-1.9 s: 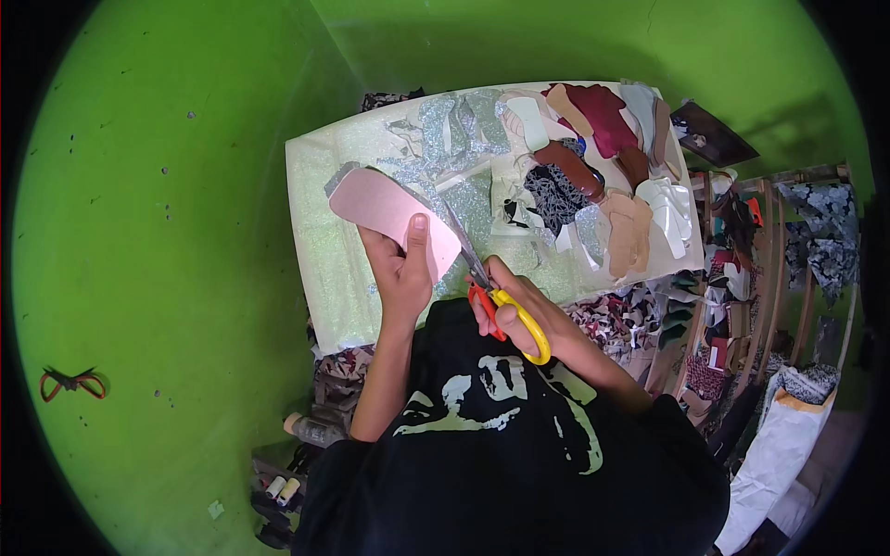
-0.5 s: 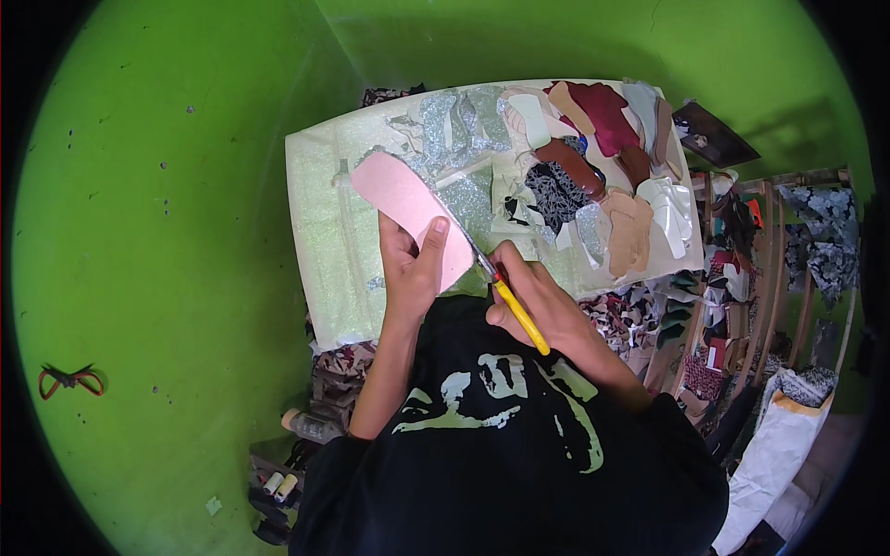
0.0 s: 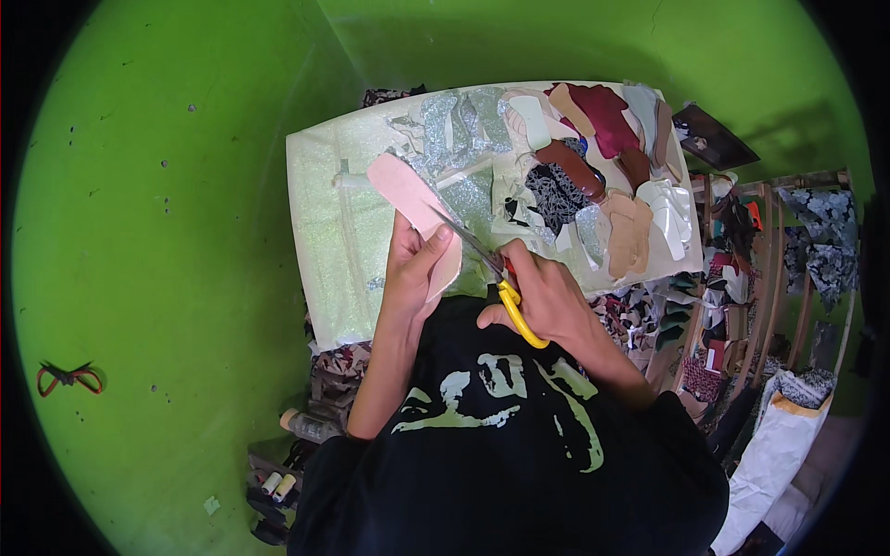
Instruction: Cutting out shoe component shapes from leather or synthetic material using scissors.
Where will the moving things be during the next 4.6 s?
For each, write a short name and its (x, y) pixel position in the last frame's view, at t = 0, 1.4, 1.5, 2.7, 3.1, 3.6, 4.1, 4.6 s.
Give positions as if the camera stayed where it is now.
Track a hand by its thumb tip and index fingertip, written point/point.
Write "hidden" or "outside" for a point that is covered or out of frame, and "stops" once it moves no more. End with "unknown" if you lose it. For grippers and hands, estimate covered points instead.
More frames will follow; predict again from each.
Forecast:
scissors with red and yellow handles: (501, 278) (500, 281) (500, 280) (507, 276) (512, 270) (512, 276) (512, 272) (548, 235)
pink shoe pattern template: (421, 215) (429, 218) (431, 218) (451, 233) (469, 242) (467, 241) (468, 241) (480, 264)
left hand: (446, 228)/(425, 188) (456, 225)/(429, 189) (457, 226)/(429, 190) (453, 274)/(449, 195) (483, 270)/(467, 205) (485, 263)/(454, 199) (489, 266)/(456, 199) (496, 270)/(468, 217)
right hand: (477, 326)/(510, 257) (479, 321)/(499, 276) (478, 319)/(500, 276) (478, 329)/(517, 267) (479, 325)/(522, 251) (490, 338)/(513, 257) (501, 320)/(517, 269) (503, 260)/(528, 235)

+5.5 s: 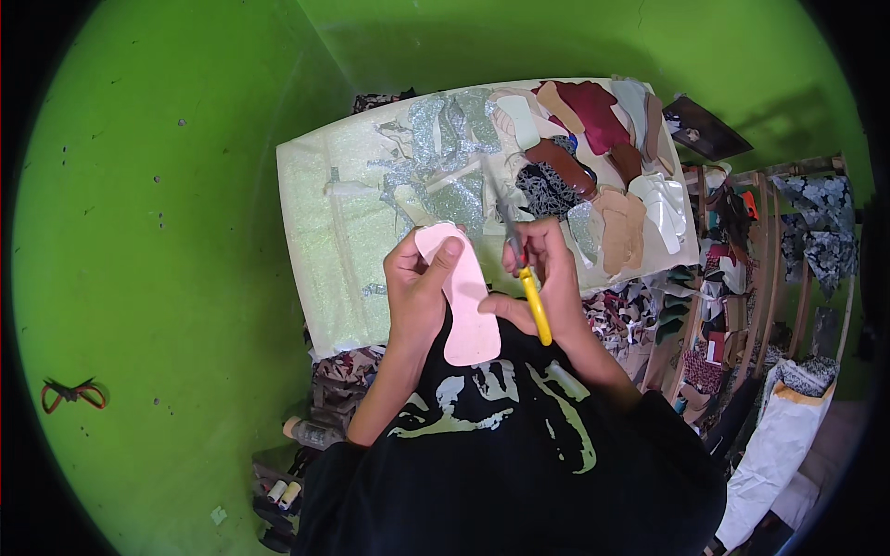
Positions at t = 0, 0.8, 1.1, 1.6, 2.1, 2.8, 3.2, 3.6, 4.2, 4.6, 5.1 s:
scissors with red and yellow handles: (523, 264) (501, 295) (507, 292) (511, 290) (518, 284) (524, 284) (527, 287) (535, 291) (536, 293) (530, 292) (510, 252)
pink shoe pattern template: (464, 292) (449, 302) (449, 302) (450, 303) (446, 309) (441, 316) (441, 318) (433, 318) (431, 325) (429, 326) (406, 298)
left hand: (456, 241)/(455, 231) (442, 248)/(436, 232) (447, 253)/(442, 239) (455, 259)/(447, 244) (470, 278)/(463, 258) (464, 291)/(467, 268) (470, 298)/(468, 274) (465, 297)/(464, 274) (468, 307)/(466, 284) (460, 304)/(462, 281) (424, 276)/(422, 266)
right hand: (476, 308)/(516, 240) (474, 365)/(504, 274) (483, 366)/(510, 271) (486, 363)/(514, 272) (502, 370)/(515, 251) (524, 375)/(521, 251) (528, 381)/(531, 261) (537, 377)/(546, 267) (538, 369)/(553, 277) (533, 371)/(540, 271) (497, 303)/(519, 241)

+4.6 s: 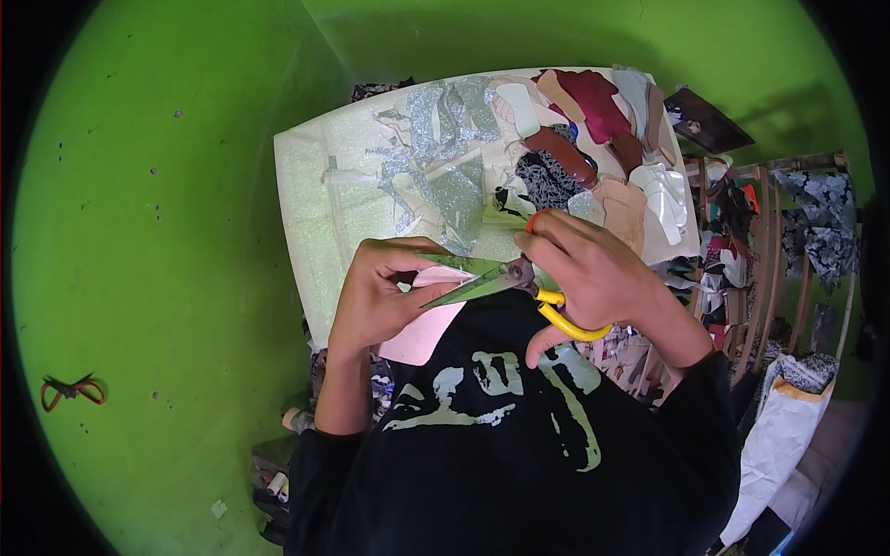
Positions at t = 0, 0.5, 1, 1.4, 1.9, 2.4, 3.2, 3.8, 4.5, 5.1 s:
scissors with red and yellow handles: (530, 279) (510, 240) (472, 239) stops
pink shoe pattern template: (427, 316) (403, 287) (398, 245) (397, 231) (413, 243) (416, 255) stops
silver glitter shoe cutout: hidden hidden hidden (413, 231) (397, 236) (358, 222) (527, 237) (582, 226) stops
left hand: (458, 292)/(460, 269) (422, 264)/(419, 254) (359, 230)/(361, 219) (355, 229)/(361, 213) (370, 243)/(384, 230) (355, 237)/(365, 226) (500, 221)/(502, 214) (557, 210)/(555, 211) (553, 206)/(548, 208) (463, 239)/(460, 228)
right hand: (533, 361)/(540, 259) (496, 291)/(519, 229) (473, 250)/(482, 227) (440, 275)/(447, 246) (428, 237)/(428, 231) (426, 244)/(426, 222) (521, 273)/(534, 275) (584, 253)/(584, 252) (579, 257)/(588, 257) (551, 253)/(551, 248)

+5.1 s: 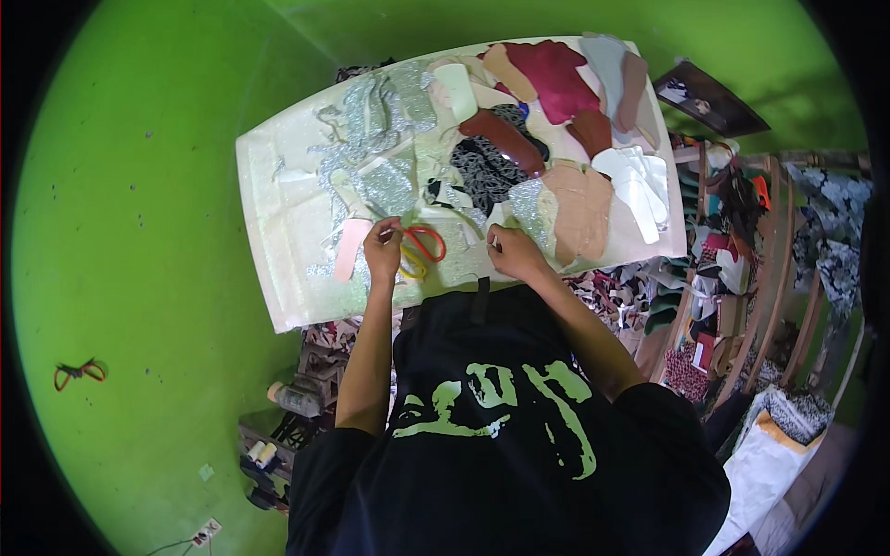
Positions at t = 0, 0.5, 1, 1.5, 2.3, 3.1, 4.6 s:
scissors with red and yellow handles: (405, 239) (402, 234) (445, 223) (452, 220) stops
pink shoe pattern template: (350, 247) (355, 239) (352, 241) (354, 242) (362, 243) (381, 255) (374, 254)
irregular silver glitter scrap: (375, 263) (375, 263) (375, 263) (368, 260) (360, 274) stops
left hand: (403, 230)/(401, 219) (364, 265)/(347, 242) (357, 267)/(344, 251) (352, 266)/(346, 253) (357, 253)/(354, 245) (348, 256)/(349, 245) (358, 264)/(350, 250)
right hand: (493, 249)/(495, 242) (423, 260)/(423, 239) (451, 251)/(454, 241) (387, 282)/(375, 262) (430, 254)/(435, 223) (418, 256)/(421, 259) (410, 258)/(420, 256)

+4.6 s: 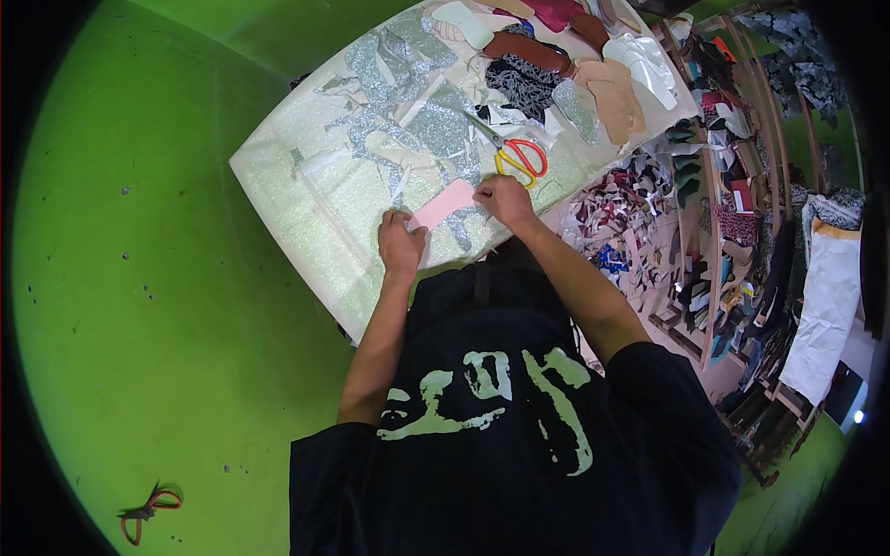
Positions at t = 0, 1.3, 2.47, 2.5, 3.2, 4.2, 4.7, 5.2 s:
scissors with red and yellow handles: (503, 146) (503, 146) (538, 166) (539, 167) (512, 192) stops
pink shoe pattern template: (444, 206) (463, 197) (407, 191) (408, 191) (425, 194) (438, 194) (440, 195) (438, 202)
irregular silver glitter scrap: (459, 218) (478, 191) (443, 156) (444, 157) (457, 164) (469, 161) (469, 164) (467, 172)
left hand: (423, 230)/(409, 218) (453, 203)/(438, 198) (420, 185)/(416, 149) (422, 184)/(418, 147) (440, 185)/(435, 139) (457, 188)/(450, 138) (457, 188)/(450, 136) (457, 196)/(452, 141)
right hand: (476, 199)/(484, 193) (480, 195)/(493, 187) (536, 187)/(524, 162) (542, 191)/(529, 165) (515, 204)/(515, 201) (510, 197)/(513, 186) (516, 194)/(516, 182) (516, 202)/(511, 191)

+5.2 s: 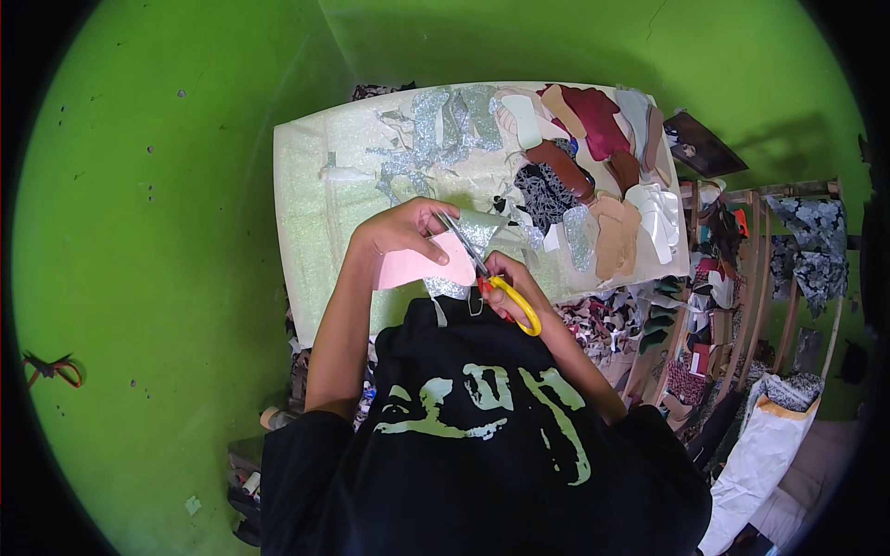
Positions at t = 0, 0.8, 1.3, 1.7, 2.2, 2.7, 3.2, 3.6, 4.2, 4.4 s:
scissors with red and yellow handles: (489, 279) (506, 251) (491, 223) (481, 230) (478, 234) (479, 236) (480, 237) (484, 238) (489, 229) (494, 224)
pink shoe pattern template: (427, 264) (417, 224) (430, 218) (428, 213) (431, 216) (428, 216) (431, 220) (433, 218) (433, 204) (421, 202)
irregular silver glitter scrap: (459, 260) (448, 216) (459, 211) (455, 212) (460, 213) (456, 208) (458, 208) (461, 208) (466, 200) (447, 186)
left hand: (444, 267)/(462, 220) (432, 207)/(428, 186) (422, 191)/(420, 181) (415, 186)/(405, 172) (418, 187)/(416, 168) (409, 183)/(411, 163) (421, 184)/(426, 169) (425, 187)/(422, 163) (449, 216)/(436, 194) (437, 206)/(403, 177)
right hand: (488, 295)/(489, 283) (490, 283)/(486, 243) (475, 246)/(478, 213) (451, 255)/(462, 228) (450, 262)/(462, 234) (450, 271)/(461, 235) (453, 274)/(463, 237) (457, 272)/(468, 238) (462, 261)/(473, 230) (466, 254)/(476, 226)

